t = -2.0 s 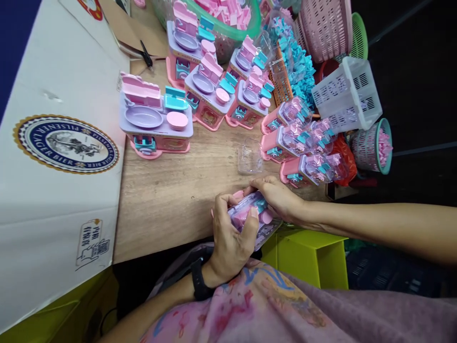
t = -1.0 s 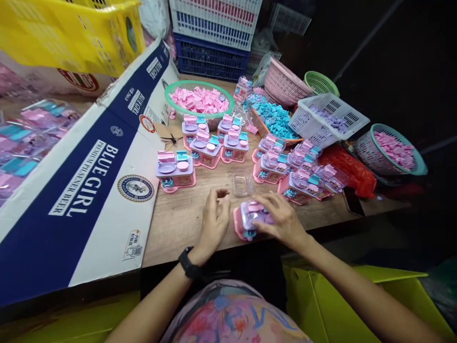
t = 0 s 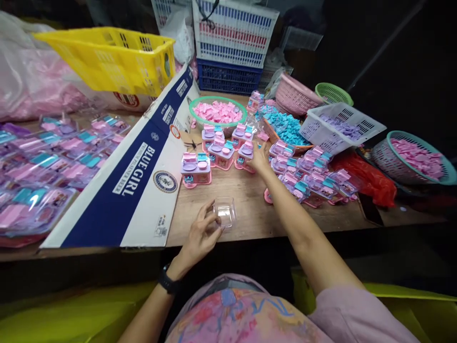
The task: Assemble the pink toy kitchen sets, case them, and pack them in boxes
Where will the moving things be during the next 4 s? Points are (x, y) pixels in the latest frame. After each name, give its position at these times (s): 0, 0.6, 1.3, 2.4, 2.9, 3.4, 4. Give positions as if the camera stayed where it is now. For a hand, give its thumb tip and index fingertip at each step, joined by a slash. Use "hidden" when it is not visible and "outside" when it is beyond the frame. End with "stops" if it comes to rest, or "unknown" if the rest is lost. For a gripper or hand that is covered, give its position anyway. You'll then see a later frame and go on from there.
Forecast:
pink toy kitchen set: (246, 155) (241, 199) (242, 199) (242, 213) (243, 212) (241, 211) (247, 213)
clear plastic cover: (224, 213) (218, 221) (273, 190) (256, 216) (257, 218) (255, 221) (259, 223)
left hand: (222, 226)/(221, 227) (209, 230)/(211, 237) (242, 220)/(231, 191) (244, 220)/(236, 202) (243, 212)/(239, 204) (244, 205)/(239, 204) (245, 208)/(237, 205)
right hand: (249, 162)/(253, 142) (251, 215)/(247, 196) (256, 205)/(266, 172) (251, 225)/(242, 196) (257, 224)/(243, 198) (258, 222)/(242, 198) (250, 189)/(246, 203)

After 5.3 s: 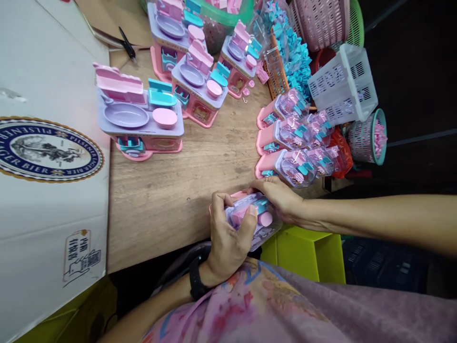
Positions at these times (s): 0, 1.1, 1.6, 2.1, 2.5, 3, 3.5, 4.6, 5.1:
pink toy kitchen set: (250, 214) (240, 218) (237, 217) (243, 216) (229, 197) (254, 123) stops
pink toy kitchen set: (139, 116) (139, 116) (139, 116) (139, 116) (139, 116) (147, 119) (176, 155) (231, 223) (235, 216)
clear plastic cover: (258, 220) (249, 224) (246, 221) (252, 218) (239, 195) (262, 117) stops
clear plastic cover: hidden hidden hidden hidden hidden hidden (274, 23) (269, 203) (246, 209)
left hand: (249, 208)/(236, 208) (267, 247)/(236, 203) (261, 227)/(240, 206) (258, 249)/(240, 211) (215, 199)/(194, 170) (176, 131)/(130, 84) (186, 167)/(156, 126) (247, 250)/(213, 233) (237, 244)/(211, 217)
right hand: (246, 188)/(252, 194) (254, 234)/(236, 209) (248, 235)/(244, 197) (265, 244)/(253, 214) (251, 206)/(235, 191) (272, 87)/(264, 72) (293, 31)/(280, 25) (259, 270)/(300, 203) (231, 245)/(250, 189)

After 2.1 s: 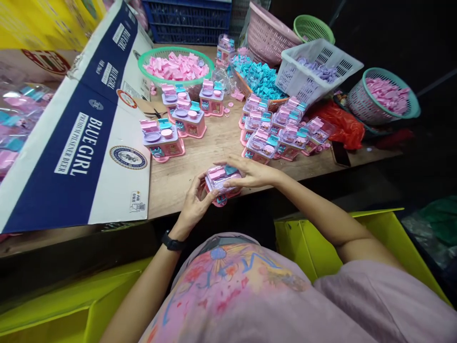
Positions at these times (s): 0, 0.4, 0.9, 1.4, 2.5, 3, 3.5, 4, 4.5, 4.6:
pink toy kitchen set: (223, 183) (211, 172) (229, 125) stops
pink toy kitchen set: (161, 139) (161, 139) (163, 140) (179, 154) (205, 182) (211, 182) (209, 182) (209, 180) stops
clear plastic cover: (223, 178) (211, 164) (229, 118) stops
clear plastic cover: hidden hidden hidden (219, 68) (223, 164) (220, 179) stops
left hand: (220, 190)/(213, 174) (186, 160)/(174, 148) (171, 138)/(151, 124) (179, 155)/(161, 137) (213, 192)/(176, 166) (211, 194)/(187, 172) (204, 195)/(187, 173) (201, 173)/(196, 168) (202, 169)/(196, 172) (203, 170)/(196, 172)
right hand: (226, 188)/(212, 168) (219, 169)/(198, 156) (229, 99)/(222, 95) (225, 68)/(219, 70) (201, 184)/(214, 142) (202, 189)/(210, 155) (204, 190)/(204, 154) (205, 191)/(205, 156) (198, 180)/(207, 160) (201, 147)/(210, 158)

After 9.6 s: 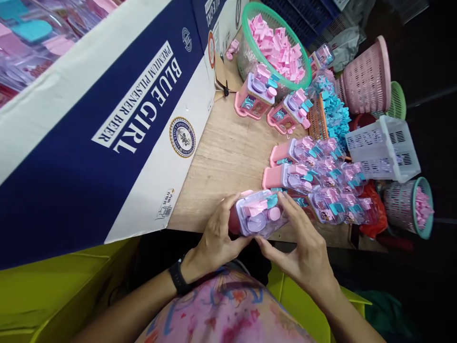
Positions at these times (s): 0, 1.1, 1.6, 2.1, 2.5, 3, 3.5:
pink toy kitchen set: (257, 213) (258, 214) (259, 217) (260, 220) (259, 222) stops
clear plastic cover: (266, 213) (269, 218) (266, 224) (268, 227) (266, 230) (266, 232) (263, 231)
left hand: (256, 231)/(243, 194) (266, 214)/(249, 195) (267, 219)/(253, 200) (264, 215)/(251, 202) (263, 212)/(252, 202) (264, 213)/(252, 198) (262, 210)/(251, 203)
right hand: (262, 232)/(278, 194) (282, 179)/(264, 190) (261, 188)/(260, 197) (262, 186)/(261, 200) (258, 192)/(262, 201) (257, 194)/(260, 202) (258, 198)/(261, 204)

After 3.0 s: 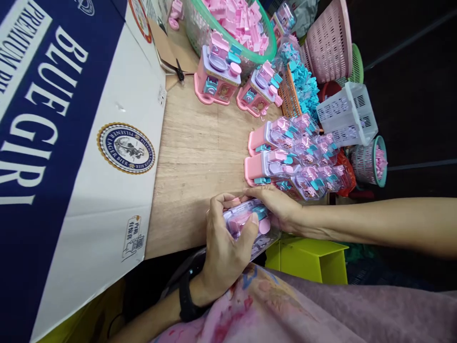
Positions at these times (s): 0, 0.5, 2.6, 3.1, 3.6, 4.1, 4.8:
pink toy kitchen set: (248, 221) (244, 221) (229, 129) stops
pink toy kitchen set: (218, 72) (218, 72) (206, 33) (148, 210) (234, 219) (266, 276) (266, 276)
clear plastic cover: (256, 227) (253, 227) (236, 122) stops
clear plastic cover: hidden hidden (336, 50) (239, 188) (277, 180) (293, 234) (313, 291)
left hand: (250, 215)/(235, 201) (247, 213)/(235, 206) (211, 63)/outside unknown
right hand: (239, 192)/(244, 201) (242, 195)/(245, 203) (336, 40)/(328, 49) (256, 188)/(247, 194) (294, 180)/(275, 156) (293, 236)/(265, 208) (345, 320)/(287, 241)

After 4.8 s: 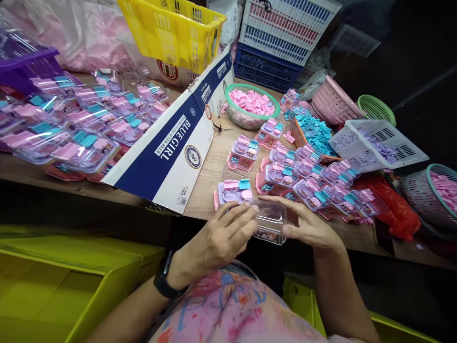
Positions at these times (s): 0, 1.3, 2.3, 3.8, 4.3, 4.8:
pink toy kitchen set: (234, 194) (229, 192) (230, 190) (237, 197) (237, 200) (241, 205)
clear plastic cover: (267, 222) (236, 192) (236, 190) (242, 200) (241, 202) (243, 205)
left hand: (245, 233)/(259, 226) (221, 187)/(223, 177) (232, 189)/(228, 178) (237, 193)/(228, 192) (236, 190)/(231, 188) (236, 194)/(232, 193)
right hand: (278, 230)/(258, 198) (247, 205)/(233, 180) (249, 201)/(231, 178) (239, 184)/(242, 192) (246, 187)/(241, 182) (251, 183)/(238, 191)

